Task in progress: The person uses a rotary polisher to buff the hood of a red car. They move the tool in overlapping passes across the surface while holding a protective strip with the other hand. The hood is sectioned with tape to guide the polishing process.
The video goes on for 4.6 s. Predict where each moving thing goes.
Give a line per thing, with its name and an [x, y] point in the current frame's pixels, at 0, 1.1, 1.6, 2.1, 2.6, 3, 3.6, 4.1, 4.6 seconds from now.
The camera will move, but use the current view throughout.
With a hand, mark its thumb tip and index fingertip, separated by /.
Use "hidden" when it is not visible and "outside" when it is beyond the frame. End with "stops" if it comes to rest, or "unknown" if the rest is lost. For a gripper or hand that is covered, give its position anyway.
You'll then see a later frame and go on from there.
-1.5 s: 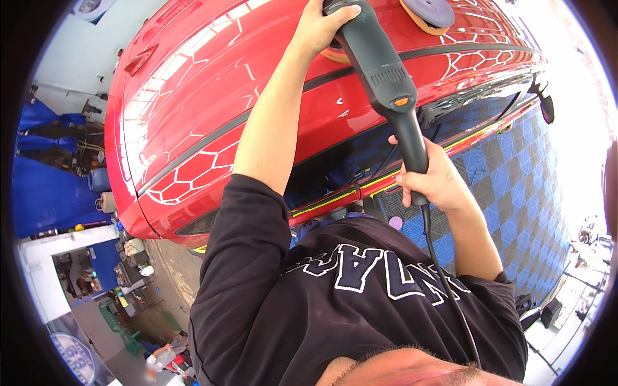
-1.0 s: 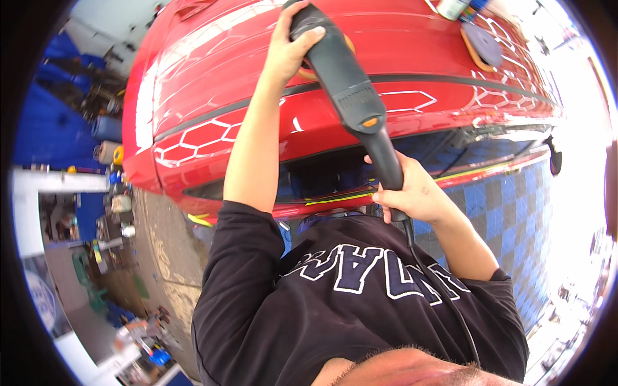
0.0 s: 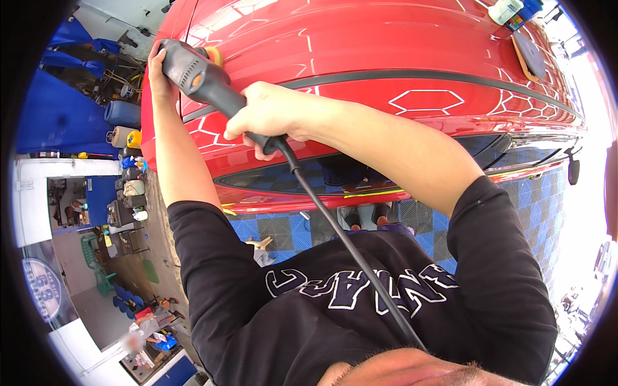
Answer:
dark grey corded rotary polisher: [201, 79] [431, 42] [443, 28] [350, 34] [279, 64] [258, 72] [250, 68] [239, 77] [229, 81]
left hand: [161, 51]/[161, 40] outside outside outside [238, 23]/[225, 11] [218, 35]/[205, 23] [212, 36]/[200, 24] [198, 39]/[189, 27] [198, 46]/[178, 36]
right hand: [228, 136]/[241, 130] [465, 77]/[435, 96] [470, 91]/[448, 76] [390, 69]/[370, 88] [312, 102]/[309, 109] [291, 112]/[294, 121] [280, 110]/[290, 118] [261, 125]/[283, 135] [257, 135]/[275, 135]

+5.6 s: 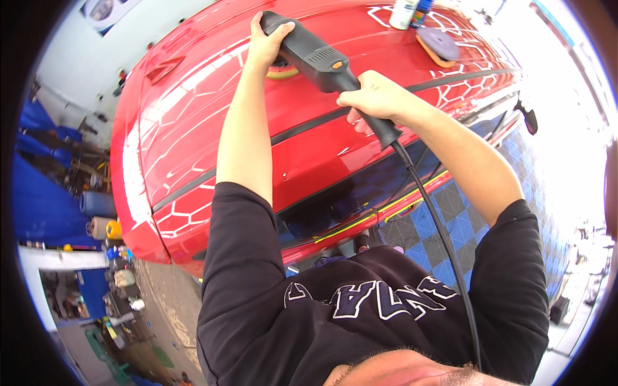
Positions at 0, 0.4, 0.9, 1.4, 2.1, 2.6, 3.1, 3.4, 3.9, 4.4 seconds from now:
dark grey corded rotary polisher: [322, 63] [351, 44] [397, 34] [395, 32] [307, 46] [244, 68] [212, 89] [191, 103] [163, 130] [161, 107]
left hand: [292, 25]/[261, 14] [329, 8]/outside [301, 104]/[279, 79] [205, 169]/[185, 160] [206, 169]/[186, 167] [211, 165]/[193, 165] [211, 164]/[195, 164] stops
right hand: [337, 101]/[349, 107] [376, 92]/[391, 100] [406, 72]/[411, 75] [409, 75]/[411, 67] [349, 96]/[348, 85] [294, 106]/[294, 94] [258, 118]/[258, 105] [237, 127]/[235, 113] [205, 142]/[204, 132] [194, 119]/[193, 110]

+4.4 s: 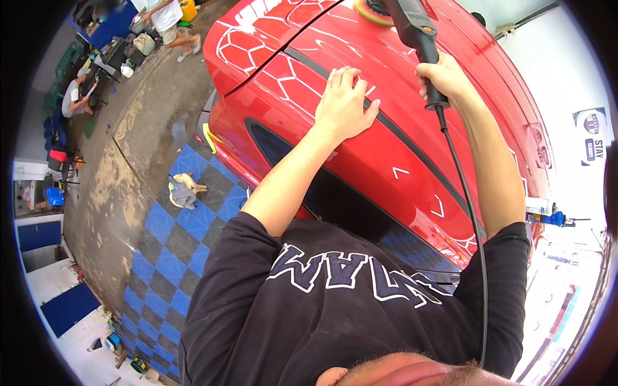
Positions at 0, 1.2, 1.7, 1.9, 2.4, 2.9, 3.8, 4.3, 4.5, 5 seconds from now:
dark grey corded rotary polisher: [413, 24] [381, 56] [379, 56] [378, 60] [369, 61] [381, 69] [403, 95] [387, 103] [389, 118] [406, 162]
left hand: [372, 101]/[364, 84] [356, 101]/[358, 80] [352, 97]/[353, 74] [353, 100]/[355, 61] [355, 98]/[349, 57] [357, 97]/[363, 61] [382, 15]/outside [379, 20]/[374, 0] [385, 27]/[381, 5] [434, 73]/[441, 56]
right hand: [417, 69]/[419, 62] [400, 125]/[399, 107] [399, 129]/[397, 109] [400, 133]/[396, 113] [395, 132]/[396, 115] [406, 146]/[401, 123] [405, 174]/[413, 163] [394, 190]/[399, 187] [387, 219]/[390, 201] [369, 259]/[378, 224]

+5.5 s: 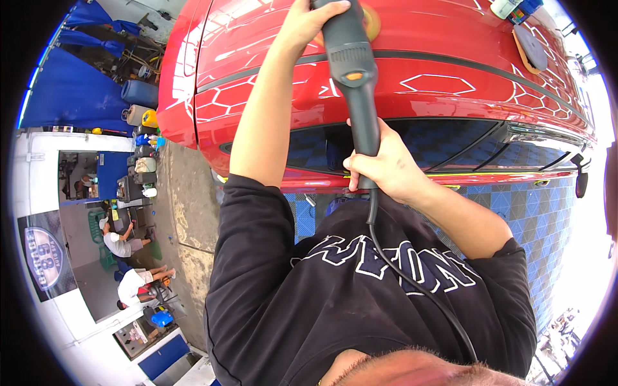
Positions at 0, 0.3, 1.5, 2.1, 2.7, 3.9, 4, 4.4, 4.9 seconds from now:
dark grey corded rotary polisher: [350, 56] [275, 61] [360, 38] [430, 46] [498, 56] [264, 16] [247, 20] [251, 22] [391, 4]
left hand: [341, 3]/outside [253, 13]/outside outside outside [498, 14]/outside outside [211, 3]/outside [213, 2]/outside outside
right hand: [347, 159]/[346, 129] [293, 157]/[295, 143] [376, 144]/[373, 138] [434, 141]/[426, 125] [490, 124]/[482, 107] [280, 57]/[289, 58] [261, 55]/[273, 58] [270, 64]/[286, 63] [407, 48]/[418, 53]

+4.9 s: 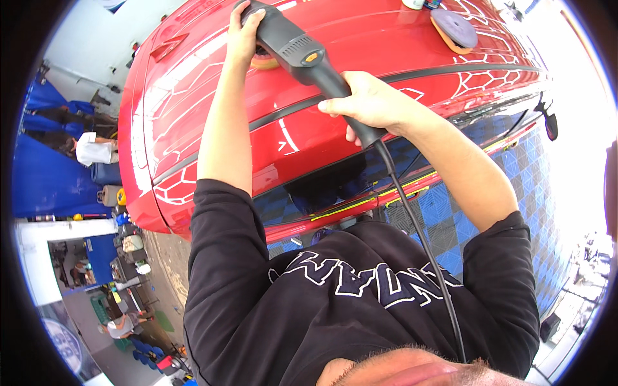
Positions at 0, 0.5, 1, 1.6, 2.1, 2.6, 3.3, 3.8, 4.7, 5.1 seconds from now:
dark grey corded rotary polisher: [301, 53] [404, 27] [391, 7] [295, 27] [223, 61] [174, 89] [150, 94] [150, 109] [159, 131] [157, 137]
left hand: [258, 12]/[247, 2] [370, 4]/outside [207, 128]/[187, 118] [202, 144]/[173, 144] [204, 142]/[175, 143] [204, 142]/[178, 145] [207, 143]/[181, 144] [207, 143]/[182, 145] [202, 142]/[163, 147] [194, 152]/[158, 152]
right hand: [321, 106]/[337, 100] [422, 75]/[427, 73] [409, 54]/[411, 45] [331, 77]/[331, 63] [262, 97]/[266, 85] [208, 110]/[214, 101] [175, 111]/[182, 104] [184, 123]/[188, 115] [206, 140]/[199, 126] [203, 146]/[197, 135]

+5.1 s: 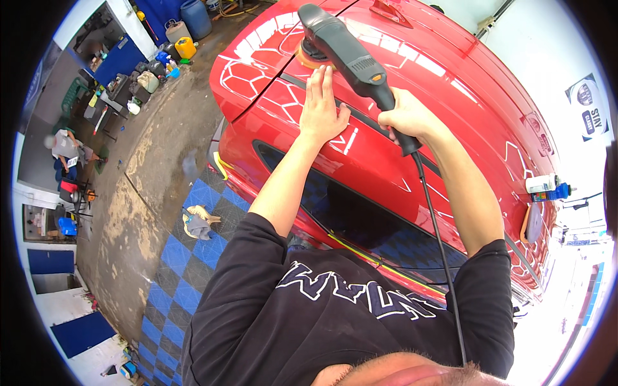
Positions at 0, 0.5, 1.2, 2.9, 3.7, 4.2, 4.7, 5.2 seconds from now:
dark grey corded rotary polisher: [355, 63] [350, 64] [344, 74] [449, 165] [503, 215] [525, 211] [494, 161] [413, 98]
right hand: [381, 120]/[379, 105] [380, 123]/[380, 112] [381, 130]/[379, 119] [432, 232]/[431, 216] [470, 253]/[472, 247] [500, 240]/[503, 238] [469, 214]/[472, 200] [407, 163]/[408, 148]

